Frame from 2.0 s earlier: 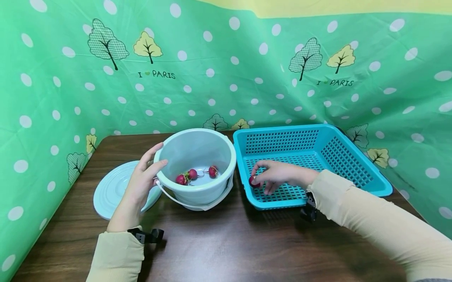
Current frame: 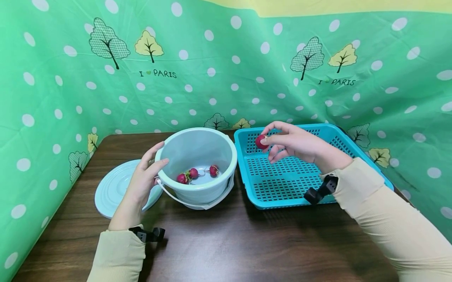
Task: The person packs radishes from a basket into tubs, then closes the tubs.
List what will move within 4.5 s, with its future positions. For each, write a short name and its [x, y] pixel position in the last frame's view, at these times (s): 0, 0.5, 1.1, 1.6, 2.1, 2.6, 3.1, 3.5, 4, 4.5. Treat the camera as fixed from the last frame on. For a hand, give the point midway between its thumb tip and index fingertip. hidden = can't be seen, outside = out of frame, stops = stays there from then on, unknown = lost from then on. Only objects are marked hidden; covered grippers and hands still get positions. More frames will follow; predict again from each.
red radish: [262, 142] [259, 132] [247, 124] [235, 128] [220, 134] [214, 145] [202, 166] [192, 183] stops
left hand: [171, 151] [171, 151] [171, 151] [171, 150] [171, 151] [171, 151] [171, 151] [171, 150] [162, 149] [138, 155]
right hand: [270, 138] [267, 128] [256, 119] [244, 123] [229, 129] [222, 140] [222, 141] [224, 144] [207, 184] [161, 241]

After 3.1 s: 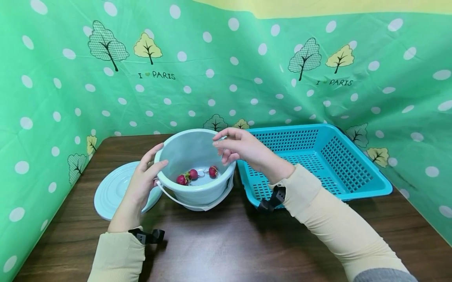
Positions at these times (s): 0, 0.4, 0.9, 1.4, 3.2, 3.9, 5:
red radish: [201, 166] [191, 183] stops
round light blue lid: [123, 190] [123, 190] [123, 190] [123, 190] [123, 190] [135, 188] [135, 189]
left hand: [170, 152] [170, 151] [161, 150] [137, 156] [98, 174] [113, 173] [106, 173]
right hand: [220, 142] [223, 144] [205, 184] [160, 242] [154, 207] [157, 205] [158, 201]

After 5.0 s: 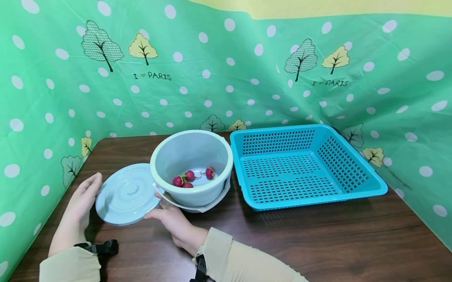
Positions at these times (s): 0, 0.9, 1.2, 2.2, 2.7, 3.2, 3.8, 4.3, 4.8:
round light blue lid: [129, 193] [131, 193] [128, 196] [122, 197] [123, 195] [118, 190] [108, 186] [113, 178] [121, 169]
left hand: [101, 175] [100, 177] [100, 178] [100, 181] [105, 180] [96, 175] [78, 173] [78, 167] [79, 161]
right hand: [154, 203] [153, 198] [153, 198] [145, 206] [144, 207] [142, 207] [132, 210] [139, 199] [152, 182]

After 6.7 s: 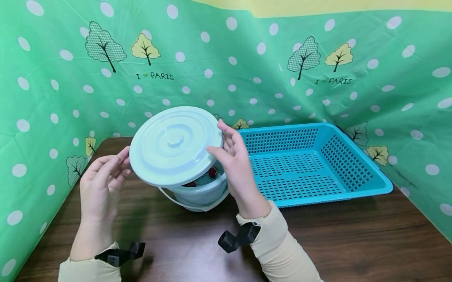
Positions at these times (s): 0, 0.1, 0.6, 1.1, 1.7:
round light blue lid: [176, 146] [179, 146] [189, 146] [192, 151] [194, 156]
left hand: [123, 158] [126, 158] [136, 158] [148, 159] [155, 161]
right hand: [221, 134] [225, 133] [233, 130] [236, 132] [238, 139]

